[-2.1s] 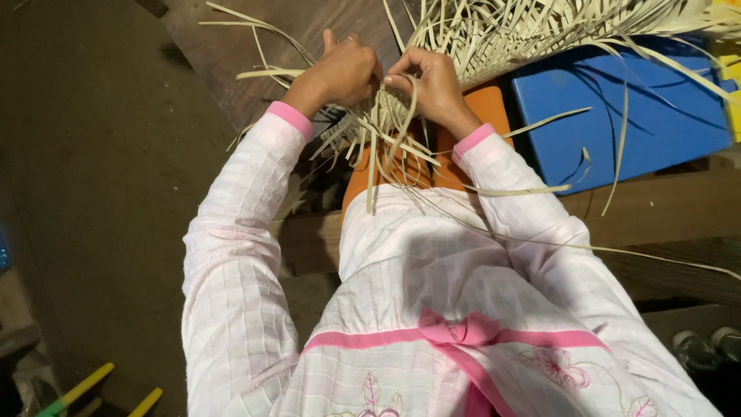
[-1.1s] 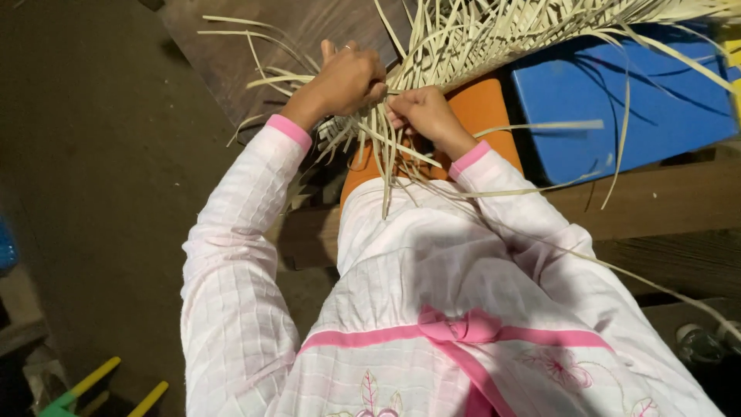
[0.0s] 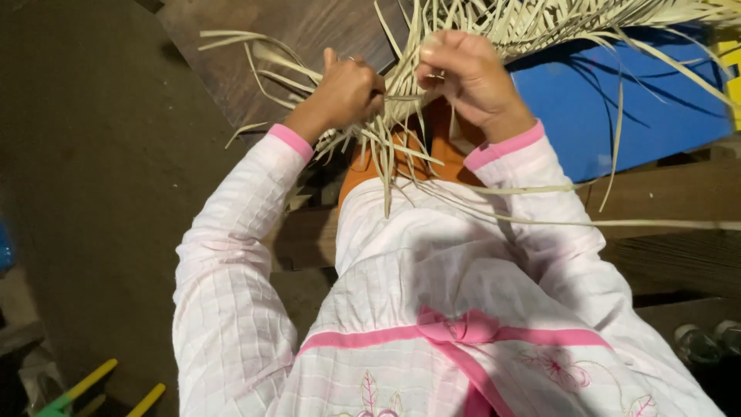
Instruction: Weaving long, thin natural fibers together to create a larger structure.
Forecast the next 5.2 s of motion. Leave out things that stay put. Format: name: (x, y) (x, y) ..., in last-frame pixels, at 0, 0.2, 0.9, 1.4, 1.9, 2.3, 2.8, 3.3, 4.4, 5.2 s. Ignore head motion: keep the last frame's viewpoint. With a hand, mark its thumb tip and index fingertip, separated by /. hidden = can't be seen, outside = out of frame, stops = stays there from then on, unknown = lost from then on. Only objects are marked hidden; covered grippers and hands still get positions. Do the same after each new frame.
partly woven dried palm-leaf piece: (496, 31) (487, 38) (485, 39) (482, 39) (485, 41) (485, 37) (485, 39) (484, 40) (484, 39) (492, 36)
left hand: (382, 99)/(371, 114) (375, 92)/(363, 113) (373, 90)/(366, 112) (389, 96)/(372, 112) (381, 96)/(375, 110) (389, 97)/(375, 108) (389, 101)/(373, 114) (387, 98)/(378, 117) (392, 105)/(391, 114) (395, 106)/(384, 119)
right hand: (414, 59)/(420, 64) (394, 87)/(394, 92) (393, 82)/(394, 93) (383, 117)/(385, 111) (392, 113)/(390, 124) (391, 115)/(390, 120) (400, 94)/(399, 94) (399, 96)/(401, 101) (394, 128)/(389, 128) (424, 63)/(426, 69)

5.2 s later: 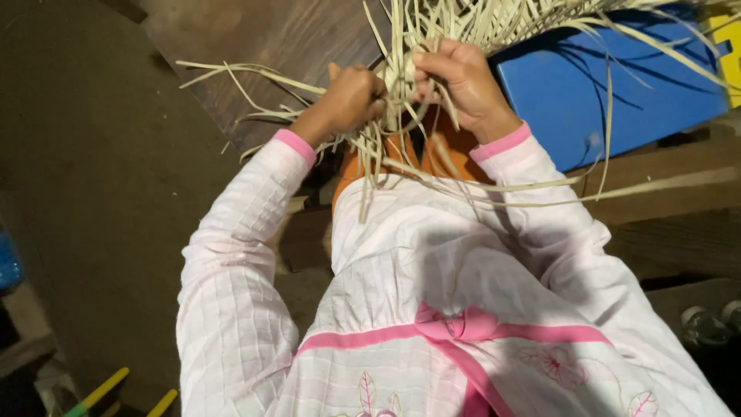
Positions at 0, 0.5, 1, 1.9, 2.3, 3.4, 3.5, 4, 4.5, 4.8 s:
left hand: (383, 103)/(372, 117) (383, 105)/(372, 119) (388, 96)/(374, 112) (391, 101)/(386, 110) (393, 104)/(384, 109) (386, 101)/(380, 117) (388, 98)/(384, 116) (396, 100)/(387, 111) (384, 101)/(379, 110) (400, 107)/(382, 115)
right hand: (407, 59)/(409, 65) (391, 95)/(396, 104) (393, 117)/(399, 119) (387, 126)/(386, 131) (395, 117)/(395, 120) (400, 85)/(401, 75) (402, 101)/(399, 85) (403, 100)/(404, 93) (397, 110)/(395, 105) (413, 69)/(414, 72)

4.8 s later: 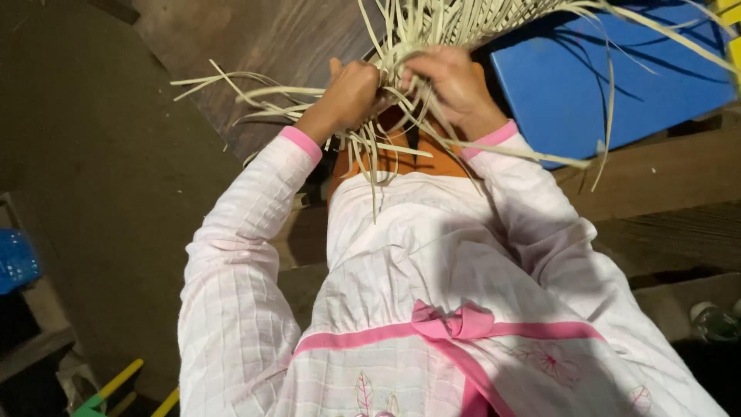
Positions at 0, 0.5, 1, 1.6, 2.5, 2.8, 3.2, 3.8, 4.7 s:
partly woven dried palm-leaf piece: (461, 23) (465, 24) (469, 24) (466, 22) (464, 21) (464, 23) (461, 23) (474, 17) (478, 12)
left hand: (394, 102)/(375, 110) (382, 91)/(378, 108) (385, 96)/(380, 101) (392, 95)/(383, 94) (392, 93)/(371, 93) (370, 82)/(369, 85) (405, 93)/(380, 95) (421, 26)/(418, 31) (439, 22)/(438, 29)
right hand: (403, 64)/(404, 66) (395, 79)/(395, 76) (394, 93)/(397, 74) (403, 80)/(400, 80) (406, 71)/(408, 70) (399, 101)/(404, 85) (399, 105)/(399, 102) (453, 140)/(411, 131) (621, 278)/(555, 216)

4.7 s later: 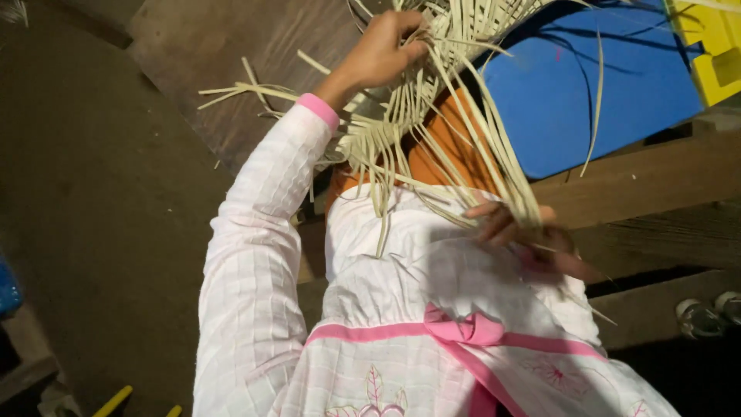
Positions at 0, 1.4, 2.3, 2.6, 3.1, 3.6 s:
partly woven dried palm-leaf piece: (461, 37) (467, 19) (453, 48) (457, 43) (457, 47) (461, 40)
right hand: (604, 279)/(540, 222) (447, 88)/(446, 85) (446, 63)/(433, 54) (442, 72)/(434, 63) (424, 82)/(425, 76) (428, 81)/(430, 79)

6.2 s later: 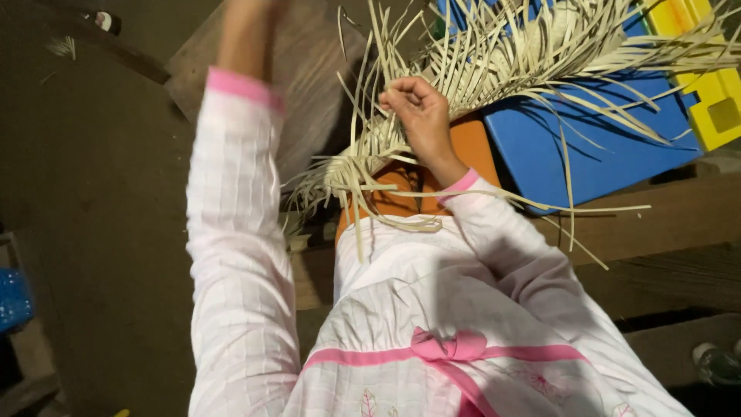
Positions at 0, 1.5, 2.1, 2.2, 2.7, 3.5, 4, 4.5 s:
partly woven dried palm-leaf piece: (486, 72) (459, 90) (476, 85) (474, 85) (479, 86) (478, 88) (481, 86) (467, 96)
left hand: (380, 2)/outside (356, 74)/(363, 76) (355, 87)/(363, 86) (356, 86)/(363, 86) (357, 90)/(363, 89) (344, 113)/(350, 111) (348, 92)/(355, 89) (326, 67)/(331, 72)
right hand: (388, 90)/(390, 83) (518, 4)/outside (494, 24)/(497, 34) (501, 20)/(501, 21) (528, 20)/outside (517, 13)/outside outside (517, 25)/(510, 37)

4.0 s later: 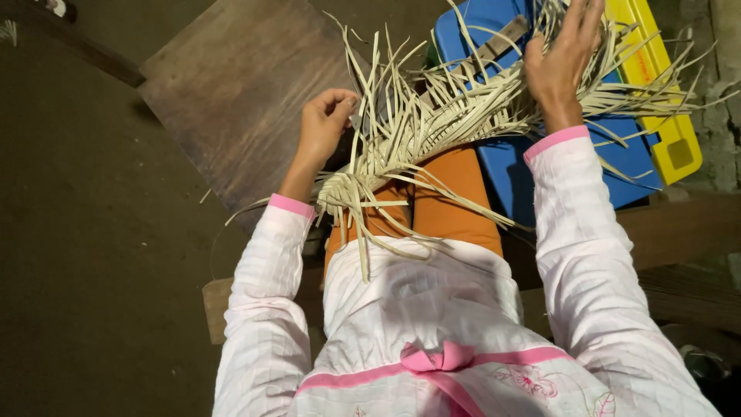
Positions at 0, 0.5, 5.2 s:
left hand: (351, 101)/(358, 99) (331, 75)/(336, 80) unknown
right hand: (540, 30)/outside (526, 55)/(519, 66) (482, 188)/(483, 182)

